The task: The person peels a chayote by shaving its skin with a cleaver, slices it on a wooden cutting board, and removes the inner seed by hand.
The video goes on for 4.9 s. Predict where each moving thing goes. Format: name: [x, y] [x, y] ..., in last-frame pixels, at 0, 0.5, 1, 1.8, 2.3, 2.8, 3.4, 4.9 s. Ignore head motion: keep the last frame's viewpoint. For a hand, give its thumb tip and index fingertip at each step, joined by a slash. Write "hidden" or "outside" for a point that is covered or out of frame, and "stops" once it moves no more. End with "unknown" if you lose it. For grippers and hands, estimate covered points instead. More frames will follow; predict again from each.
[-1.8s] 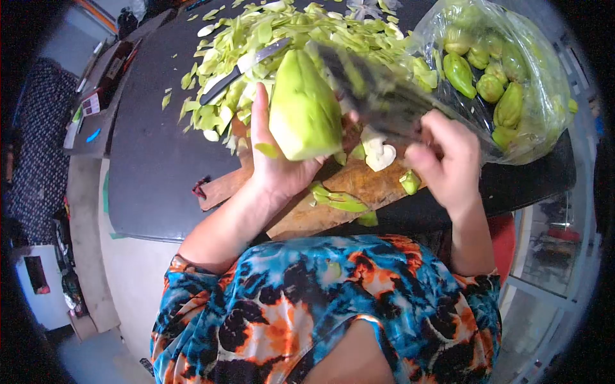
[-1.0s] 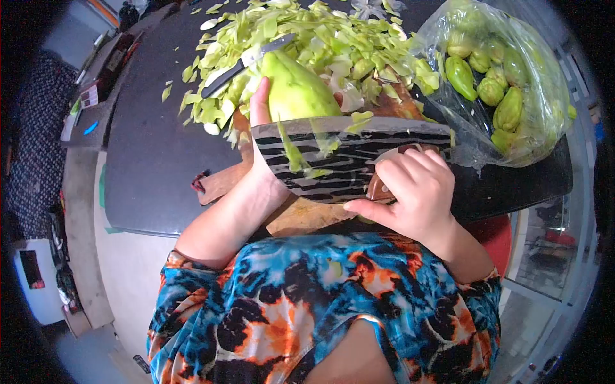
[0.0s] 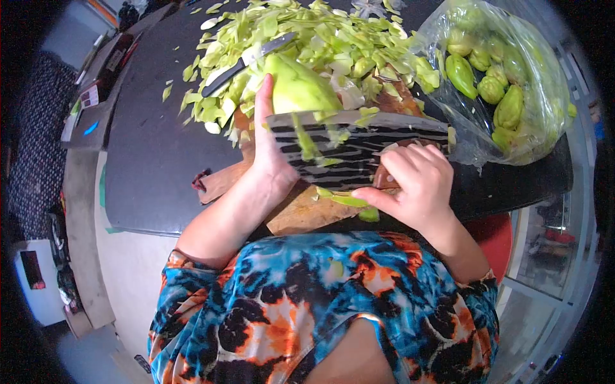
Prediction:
large pale green chayote: [302, 91] [304, 97] [306, 99] [309, 98] [314, 97] [314, 100] [311, 99] [318, 100]
striped cleaver with wooden handle: [348, 149] [348, 169] [344, 165] [436, 85] [359, 169] [350, 172] [426, 91] [351, 174]
left hand: [264, 78]/[319, 80] [262, 73]/[324, 74] [265, 74]/[330, 79] [255, 76]/[322, 71] [264, 76]/[330, 80] [268, 76]/[336, 87] [262, 74]/[321, 73] [278, 75]/[339, 85]
right hand: [359, 182]/[396, 171] [369, 220]/[404, 188] [360, 214]/[395, 179] [434, 122]/[454, 133] [376, 213]/[413, 188] [369, 216]/[399, 186] [426, 140]/[459, 146] [370, 220]/[402, 188]

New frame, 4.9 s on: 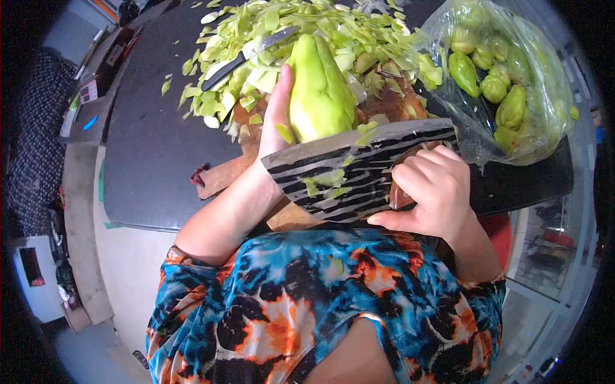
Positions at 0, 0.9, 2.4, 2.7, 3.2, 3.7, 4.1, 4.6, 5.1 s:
large pale green chayote: [320, 94] [326, 95] [341, 97] [346, 119] [319, 102] [311, 89] [308, 94] [307, 91] [306, 87]
striped cleaver with wooden handle: [353, 171] [390, 136] [372, 157] [400, 110] [438, 83] [366, 153] [349, 170] [349, 166] [349, 163]
left hand: [279, 68]/[342, 80] [283, 67]/[332, 73] [295, 68]/[351, 81] [315, 78]/[353, 82] [284, 74]/[330, 70] [274, 70]/[331, 77] [268, 70]/[328, 80] [259, 69]/[325, 80] [258, 69]/[321, 73]
right hand: [371, 218]/[404, 185] [394, 184]/[433, 167] [387, 205]/[427, 180] [398, 157]/[440, 149] [460, 87]/[462, 116] [391, 206]/[423, 179] [365, 224]/[397, 182] [365, 223]/[400, 178] [365, 214]/[400, 181]

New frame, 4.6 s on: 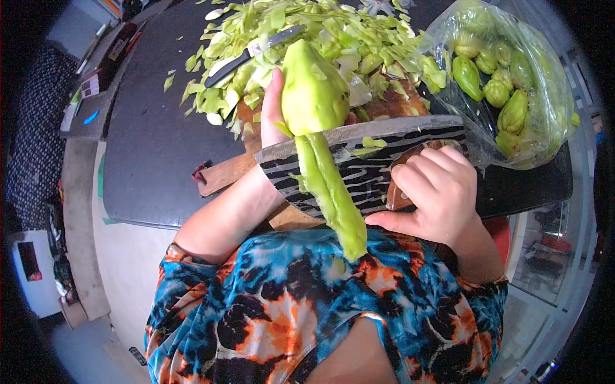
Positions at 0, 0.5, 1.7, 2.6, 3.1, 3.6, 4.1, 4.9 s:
large pale green chayote: [313, 90] [312, 86] [310, 76] [329, 84] [331, 95] [335, 91] [330, 93] [329, 97]
striped cleaver with wooden handle: [354, 166] [354, 163] [365, 138] [359, 155] [431, 69] [382, 111] [407, 74] [423, 62]
left hand: [266, 66]/[332, 79] [265, 67]/[327, 73] [269, 60]/[324, 65] [281, 66]/[337, 72] [295, 68]/[335, 73] [292, 69]/[342, 74] [287, 68]/[348, 74] [292, 74]/[343, 81]
right hand: [369, 223]/[404, 179] [369, 215]/[404, 183] [380, 187]/[416, 156] [376, 202]/[417, 177] [444, 114]/[462, 123] [390, 165]/[427, 141] [423, 130]/[449, 127] [449, 111]/[454, 126]

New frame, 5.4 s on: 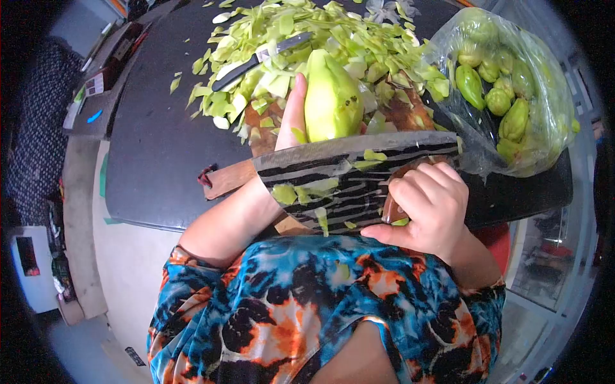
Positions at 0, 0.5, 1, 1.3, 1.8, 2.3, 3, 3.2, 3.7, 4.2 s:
large pale green chayote: [332, 100] [333, 98] [330, 94] [332, 82] [335, 86] [329, 91] [346, 74] [353, 111] [351, 80] [350, 108]
striped cleaver with wooden handle: [346, 182] [342, 182] [453, 69] [365, 146] [355, 159] [443, 65] [374, 117] [437, 52] [352, 152] [415, 70]
left hand: [294, 73]/[350, 88] [298, 73]/[352, 88] [288, 70]/[340, 82] [298, 71]/[358, 89] [298, 68]/[349, 76] [290, 70]/[341, 80] [309, 77]/[353, 87] [311, 77]/[358, 85] [305, 71]/[367, 83] [314, 78]/[355, 90]
right hand: [364, 231]/[399, 199] [358, 227]/[395, 198] [456, 101]/[463, 115] [385, 196]/[416, 163] [369, 213]/[406, 174] [442, 97]/[463, 112] [388, 164]/[425, 146] [448, 83]/[462, 99] [373, 211]/[414, 164] [417, 115]/[448, 124]

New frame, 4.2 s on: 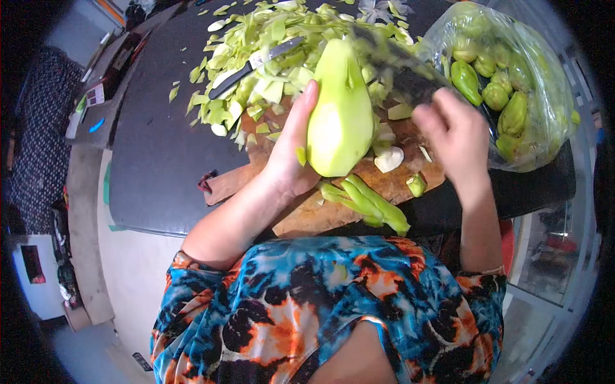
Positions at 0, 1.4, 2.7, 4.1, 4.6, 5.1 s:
large pale green chayote: [340, 111] [349, 109] [310, 64] [438, 73] [440, 68] [445, 75]
striped cleaver with wooden handle: [404, 69] [376, 59] [369, 43] [368, 75] stops
left hand: [302, 83]/[345, 92] [334, 93]/[353, 89] [334, 98]/[299, 54] [354, 102]/[353, 94] [291, 53]/[303, 48] [317, 57]/[311, 47]
right hand: [407, 115]/[441, 122] [360, 116]/[382, 93] [391, 52]/[395, 55] [468, 55]/[422, 57] [465, 54]/[429, 62] [474, 52]/[433, 49]

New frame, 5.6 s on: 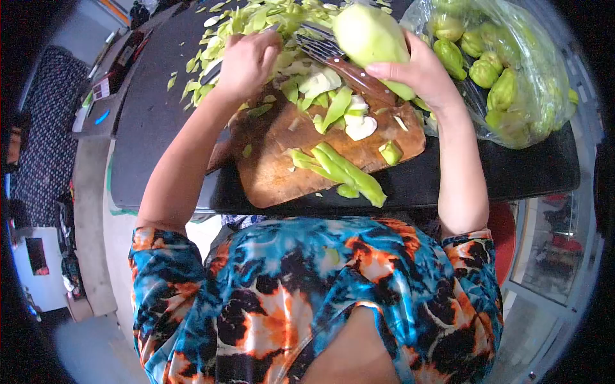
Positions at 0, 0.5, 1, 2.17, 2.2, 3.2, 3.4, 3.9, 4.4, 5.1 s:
large pale green chayote: [374, 44] [383, 38] [397, 39] [173, 65] [168, 65] [188, 65] [203, 62] [287, 99] [270, 76] [287, 91]
striped cleaver with wooden handle: [338, 53] [338, 53] [338, 53] [344, 22] [342, 18] [359, 73] [362, 34] [368, 40] [371, 48] [361, 73]
bunch of green peel strips: [340, 172] [359, 178] [301, 88] hidden hidden hidden hidden hidden hidden hidden
left hand: [274, 48]/[276, 47] [367, 199]/[401, 188] [305, 92]/[319, 78] [158, 67]/[175, 56] [154, 68]/[171, 56] [172, 60]/[194, 54] [189, 58]/[208, 53] [287, 125]/[276, 74] [269, 85]/[250, 51] [282, 116]/[274, 75]
right hand: [368, 69]/[366, 33] [388, 42]/[382, 36] [405, 29]/[389, 33] [372, 41]/[371, 26] [377, 32]/[378, 21] [373, 65]/[380, 61] [376, 29]/[387, 26] [396, 51]/[402, 38] [400, 62]/[406, 48] [381, 78]/[387, 61]

